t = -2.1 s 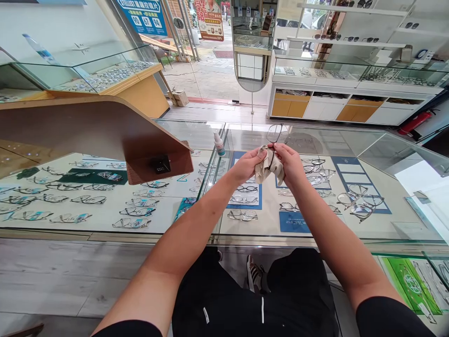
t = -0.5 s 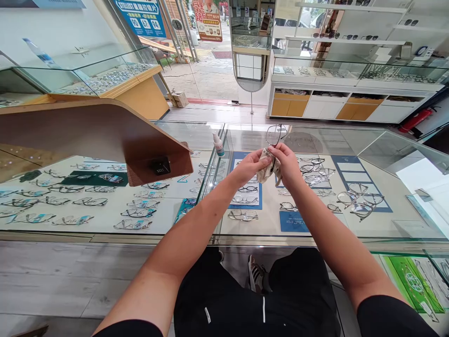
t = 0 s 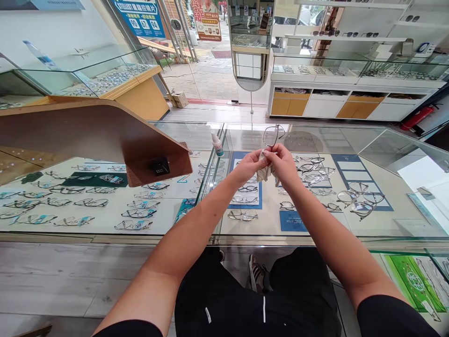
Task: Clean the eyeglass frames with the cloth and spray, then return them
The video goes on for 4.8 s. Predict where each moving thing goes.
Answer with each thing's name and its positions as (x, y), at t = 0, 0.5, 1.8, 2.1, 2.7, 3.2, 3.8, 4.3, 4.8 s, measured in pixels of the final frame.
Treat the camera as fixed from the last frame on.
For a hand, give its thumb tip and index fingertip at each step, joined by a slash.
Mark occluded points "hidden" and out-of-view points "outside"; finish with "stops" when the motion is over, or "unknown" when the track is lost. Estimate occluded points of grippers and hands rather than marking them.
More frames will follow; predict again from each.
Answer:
left hand: (273, 158)/(275, 155) (271, 155)/(274, 156) (276, 164)/(271, 162) (275, 159)/(267, 162) (274, 159)/(266, 162) (273, 160)/(268, 162) (271, 163)/(268, 165) (274, 161)/(269, 158) (272, 153)/(272, 150)

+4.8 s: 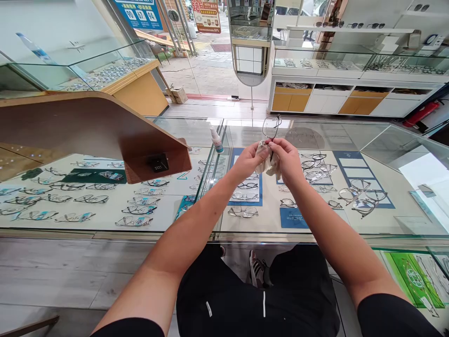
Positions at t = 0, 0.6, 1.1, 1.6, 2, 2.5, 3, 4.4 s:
beige cleaning cloth: (267, 159) (266, 156) (262, 152) (249, 161) (245, 169) (243, 168) (242, 159) (241, 166)
thin dark round eyeglasses: (271, 139) (273, 138) (271, 139) (276, 138) (280, 130) (278, 130) (270, 137) (326, 146)
left hand: (272, 150)/(273, 147) (259, 136)/(262, 148) (254, 130)/(262, 139) (257, 138)/(251, 150) (264, 151)/(262, 145) (260, 148)/(263, 141) (252, 143)/(253, 130) (253, 147)/(256, 141)
right hand: (269, 142)/(267, 145) (270, 140)/(268, 143) (270, 143)/(268, 147) (277, 139)/(274, 142) (282, 134)/(277, 135) (281, 135)/(276, 136) (276, 139)/(271, 143) (328, 148)/(325, 149)

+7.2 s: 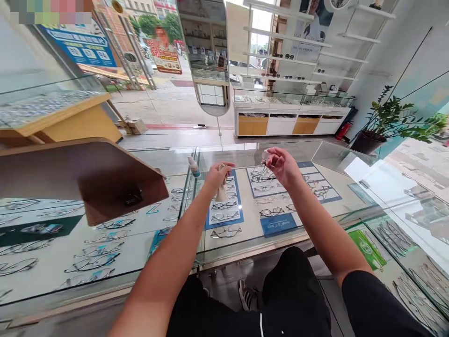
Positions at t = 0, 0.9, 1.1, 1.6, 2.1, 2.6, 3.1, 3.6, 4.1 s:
thin dark-rimmed eyeglasses: (266, 160) (243, 167) (243, 170) (245, 169) (289, 174) (288, 171) hidden hidden hidden
dark oval-rimmed eyeglasses: hidden hidden hidden hidden hidden hidden (299, 181) (304, 170) (286, 125)
left hand: (232, 169)/(233, 167) (243, 171)/(241, 172) (243, 170)/(240, 172) (243, 168)/(240, 170) (244, 172)/(240, 175) (241, 171)/(240, 176) (240, 175)/(239, 176) (237, 177)/(234, 176) (292, 154)/(276, 70)
right hand: (272, 146)/(270, 151) (256, 152)/(255, 157) (255, 153)/(254, 159) (256, 154)/(255, 160) (296, 163)/(296, 164) (292, 160)/(292, 165) (302, 182)/(302, 182) (306, 168)/(309, 171) (302, 131)/(306, 135)

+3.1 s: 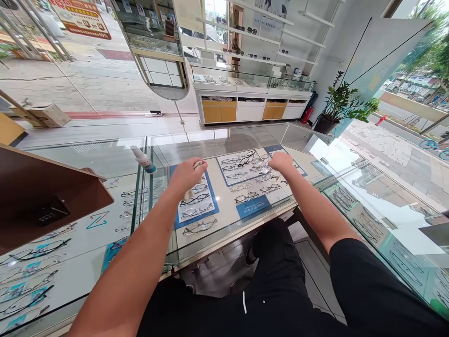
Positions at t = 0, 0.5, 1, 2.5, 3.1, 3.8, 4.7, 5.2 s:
dark oval-rimmed eyeglasses: (270, 165) (272, 153) (234, 92) hidden hidden (185, 97) (194, 102) (192, 116)
left hand: (207, 166)/(206, 167) (204, 168)/(201, 168) (245, 129)/(200, 0) unknown
right hand: (272, 166)/(273, 165) (274, 151)/(278, 153) (254, 100)/(260, 106) unknown

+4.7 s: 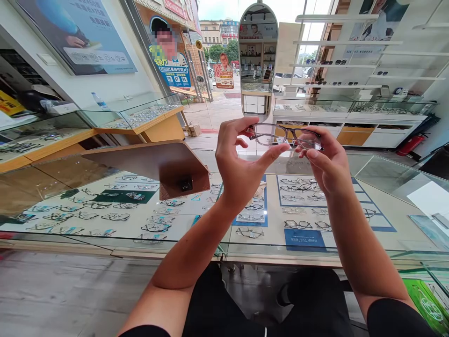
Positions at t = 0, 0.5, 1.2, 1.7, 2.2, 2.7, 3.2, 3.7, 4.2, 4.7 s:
dark oval-rimmed eyeglasses: (284, 137) (281, 148) (309, 232) (338, 203) (339, 201) hidden hidden hidden hidden hidden
round wire-rimmed eyeglasses: hidden hidden hidden hidden hidden (335, 190) (323, 186) (310, 180) (270, 182) (269, 185)
left hand: (284, 149)/(258, 120) (273, 159)/(248, 132) (306, 249)/(301, 211) (267, 209)/(265, 205) (267, 210)/(266, 209) (269, 210)/(268, 211) (268, 209)/(266, 214) (267, 197)/(268, 201) (267, 183)/(266, 185) (266, 185)/(267, 183)
right hand: (304, 153)/(303, 130) (299, 168)/(304, 138) (319, 251)/(314, 251) (349, 204)/(344, 205) (344, 192)/(345, 197) (347, 173)/(345, 176) (333, 170)/(332, 173) (317, 166)/(315, 169) (282, 172)/(281, 183) (278, 175)/(279, 184)

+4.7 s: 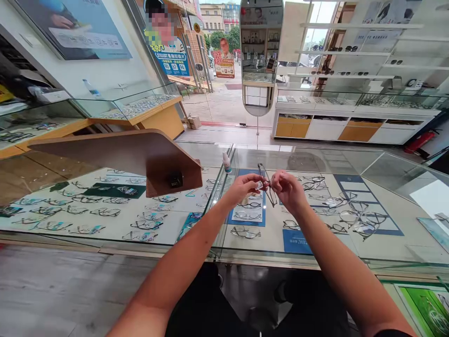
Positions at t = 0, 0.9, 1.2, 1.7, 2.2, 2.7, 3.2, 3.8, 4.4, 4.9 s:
small white spray bottle: (227, 162) (227, 162) (227, 162) (227, 162) (227, 162) (229, 162) (235, 168) (249, 182) (253, 184) (229, 160)
round wire-rimmed eyeglasses: (267, 184) (270, 179) (275, 176) (265, 177) (292, 163) (291, 168) (284, 170) (263, 180) (272, 173) (275, 172)
left hand: (264, 184)/(265, 182) (255, 171)/(252, 171) (245, 162)/(238, 165) (266, 181)/(261, 182) (245, 168)/(241, 171) (236, 168)/(230, 163) (225, 149)/(237, 169) (255, 173)/(252, 187) (260, 178)/(253, 191) (237, 166)/(233, 167)
right hand: (278, 173)/(278, 184) (270, 180)/(276, 185) (278, 174)/(282, 178) (265, 181)/(269, 185) (293, 164)/(297, 169) (294, 167)/(296, 170) (286, 169)/(288, 173) (264, 181)/(266, 185) (274, 173)/(276, 178) (277, 171)/(280, 177)

